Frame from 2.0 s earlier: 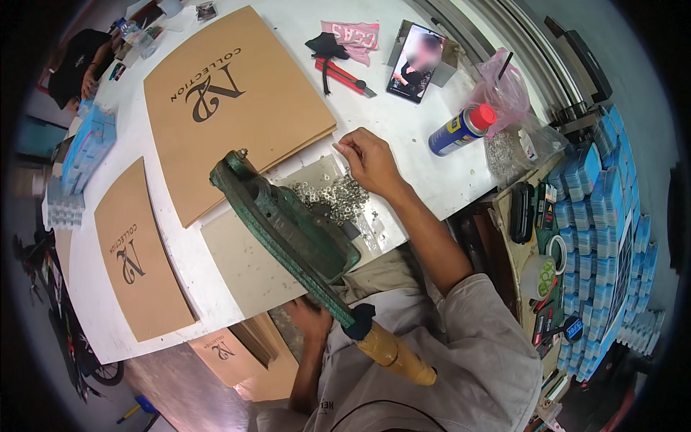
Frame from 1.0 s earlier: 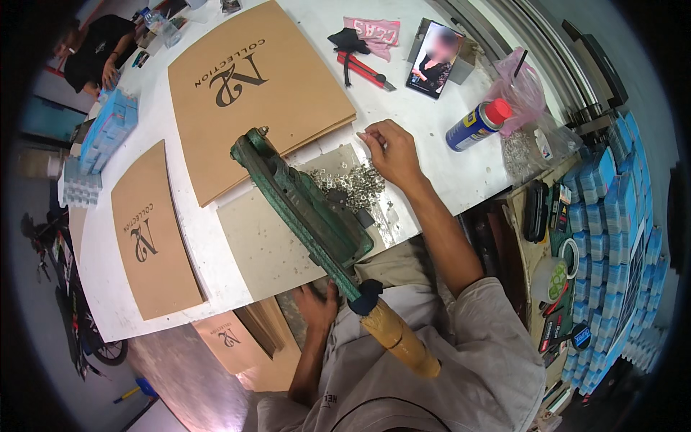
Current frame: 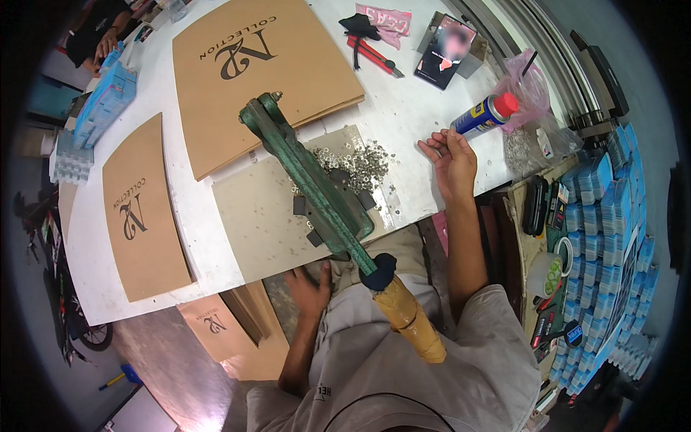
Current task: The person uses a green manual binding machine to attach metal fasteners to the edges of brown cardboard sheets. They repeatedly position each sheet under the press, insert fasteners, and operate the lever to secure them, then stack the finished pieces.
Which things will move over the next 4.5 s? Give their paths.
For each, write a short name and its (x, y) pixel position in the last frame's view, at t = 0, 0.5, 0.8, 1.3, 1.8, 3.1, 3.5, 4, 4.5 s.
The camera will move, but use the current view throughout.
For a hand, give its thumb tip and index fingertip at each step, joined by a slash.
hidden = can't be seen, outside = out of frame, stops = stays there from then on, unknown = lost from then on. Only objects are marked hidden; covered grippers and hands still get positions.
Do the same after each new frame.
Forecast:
brown printed cardboard sheet: (259, 71) (259, 71) (259, 71) (259, 71) (250, 83) (232, 92) (230, 85) (241, 81) (239, 83)
left hand: (329, 266)/(294, 252) (325, 269)/(295, 256) (325, 268)/(295, 254) (186, 218)/(187, 203) (178, 173)/(193, 151) (175, 217)/(147, 216) (280, 132)/(259, 98) (265, 140)/(266, 105) (280, 133)/(268, 105)
right hand: (452, 130)/(441, 133) (418, 179)/(418, 172) (438, 176)/(432, 174) (389, 83)/(382, 85) (361, 74)/(354, 76) (331, 161)/(325, 146) (374, 160)/(368, 145) (384, 166)/(380, 152) (388, 171)/(387, 159)

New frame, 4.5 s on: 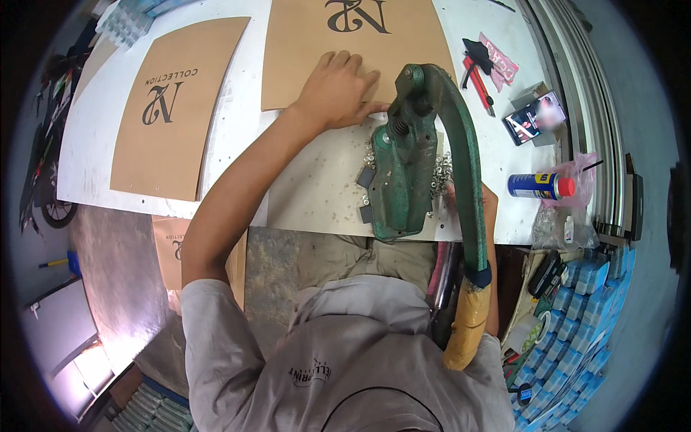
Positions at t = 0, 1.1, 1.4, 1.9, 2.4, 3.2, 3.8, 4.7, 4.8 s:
brown printed cardboard sheet: (356, 35) (346, 72) (346, 74) (345, 75) (343, 67) (353, 60) (375, 68) (372, 61) (373, 54)
left hand: (375, 101)/(378, 70) (380, 144)/(382, 131) (387, 143)/(382, 128) (385, 140)/(383, 121) (379, 133)/(381, 118) (323, 115)/(352, 100) (364, 132)/(380, 114) (354, 121)/(360, 110) (353, 93)/(364, 80)
right hand: (449, 188)/(451, 177) (422, 132)/(421, 127) (419, 135)/(420, 131) (560, 202)/(549, 168) (556, 207)/(542, 163) (410, 139)/(413, 122) (424, 123)/(418, 130) (548, 247)/(544, 165) (494, 159)/(491, 140)

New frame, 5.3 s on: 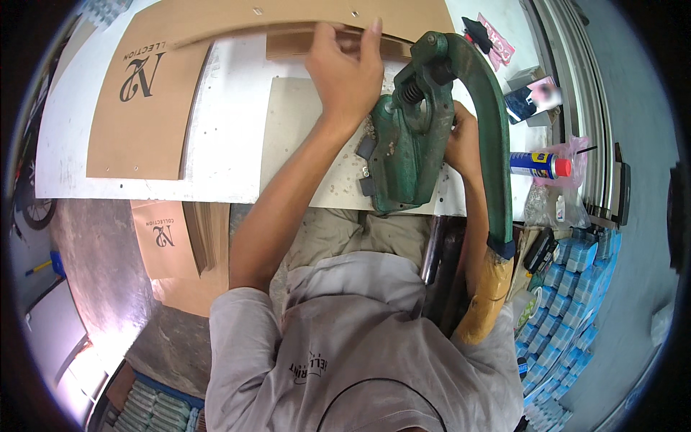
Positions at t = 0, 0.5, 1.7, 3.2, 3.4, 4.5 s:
brown printed cardboard sheet: (318, 15) (322, 20) (335, 50) (348, 42) (353, 42) (387, 48)
left hand: (376, 27)/(368, 31) (339, 63)/(338, 38) (382, 117)/(379, 100) (342, 94)/(380, 75) (336, 91)/(384, 73) (390, 113)/(388, 98)
right hand: (428, 117)/(431, 108) (415, 103)/(412, 96) (418, 114)/(418, 103) (425, 122)/(427, 113) (414, 112)/(413, 100) (449, 114)/(447, 110)

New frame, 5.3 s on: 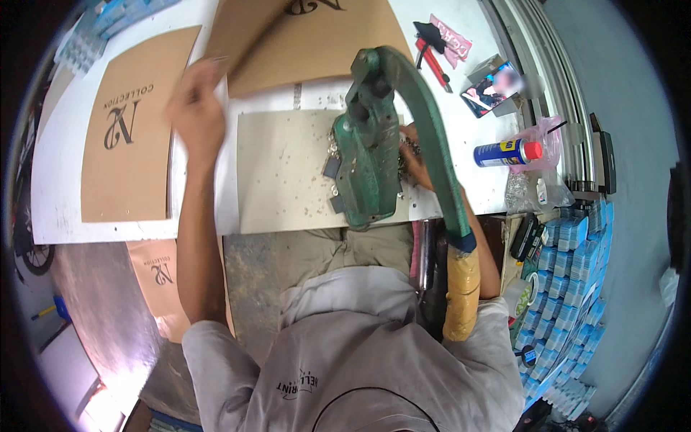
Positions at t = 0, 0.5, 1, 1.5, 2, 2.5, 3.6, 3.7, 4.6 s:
brown printed cardboard sheet: (254, 27) (123, 140) (131, 122) (130, 129) stops
brown printed cardboard sheet: (318, 35) (318, 35) (318, 35) (318, 35) (315, 26) (306, 31) (303, 69) (294, 73) (301, 50)
left hand: (208, 70)/(213, 62) (115, 216)/(116, 211) (123, 210)/(127, 214) (277, 77)/(266, 53) (321, 84)/(319, 58) (318, 77)/(331, 64) (348, 136)/(342, 121) (341, 137)/(335, 123) (285, 130)/(305, 104)
right hand: (405, 147)/(402, 131) (403, 138)/(401, 133) (402, 143)/(404, 136) (354, 120)/(353, 114) (364, 136)/(359, 122) (372, 92)/(364, 94) (380, 123)/(376, 125) (381, 138)/(378, 139) (395, 140)/(392, 136)

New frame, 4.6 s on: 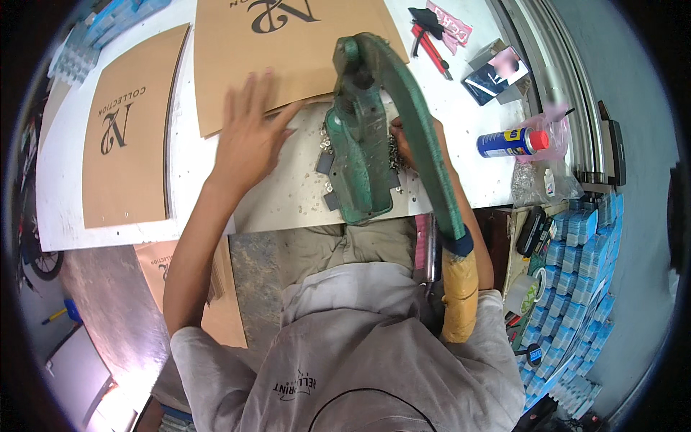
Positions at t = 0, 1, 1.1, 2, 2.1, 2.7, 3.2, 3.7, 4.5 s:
brown printed cardboard sheet: (292, 43) (330, 46) (332, 46) (333, 42) (331, 40) outside (264, 35) (263, 48) (286, 68)
left hand: (278, 126)/(297, 98) (330, 124)/(334, 105) (338, 126)/(337, 108) (330, 126)/(326, 108) (331, 130)/(328, 111) (222, 34)/(215, 31) (321, 109)/(314, 106) (305, 86)/(306, 64) (337, 124)/(336, 107)
right hand: (396, 131)/(392, 127) (378, 98)/(372, 107) (375, 104)/(370, 111) (432, 119)/(434, 109) (417, 125)/(419, 115) (406, 114)/(407, 105) (351, 128)/(349, 114) (376, 100)/(374, 96) (385, 110)/(382, 111)

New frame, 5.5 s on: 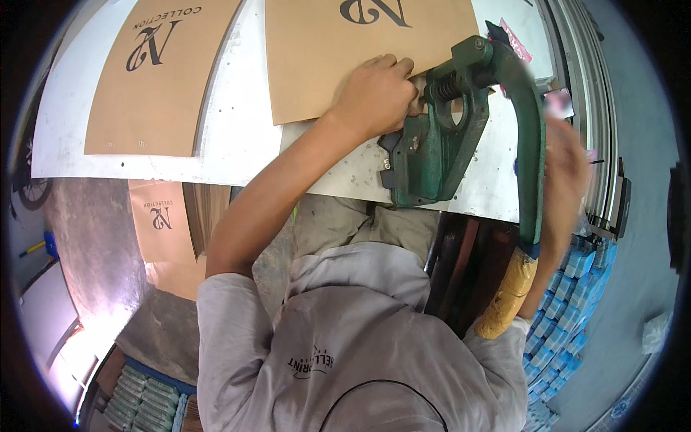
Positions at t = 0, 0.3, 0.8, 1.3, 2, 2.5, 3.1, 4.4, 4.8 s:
brown printed cardboard sheet: (367, 35) (371, 36) (375, 21) (376, 10) (410, 11) (403, 11) (406, 9) (431, 24) (420, 30)
green press lever with yellow taped handle: (531, 151) (513, 153) (528, 154) stops
left hand: (404, 105)/(405, 92) (407, 111)/(411, 92) (402, 92)/(410, 80) (334, 77)/(340, 53) (353, 62)/(379, 51) (345, 69)/(373, 58) (350, 73)/(375, 63) (399, 86)/(408, 83) (412, 113)/(414, 97)
right hand: (551, 137)/(540, 117) (431, 272)/(415, 222) (487, 161)/(488, 153) (475, 168)/(475, 162) (478, 149)/(472, 147) (465, 149)/(467, 142) (441, 116)/(436, 109) (456, 103)/(447, 104) (444, 113)/(440, 116)

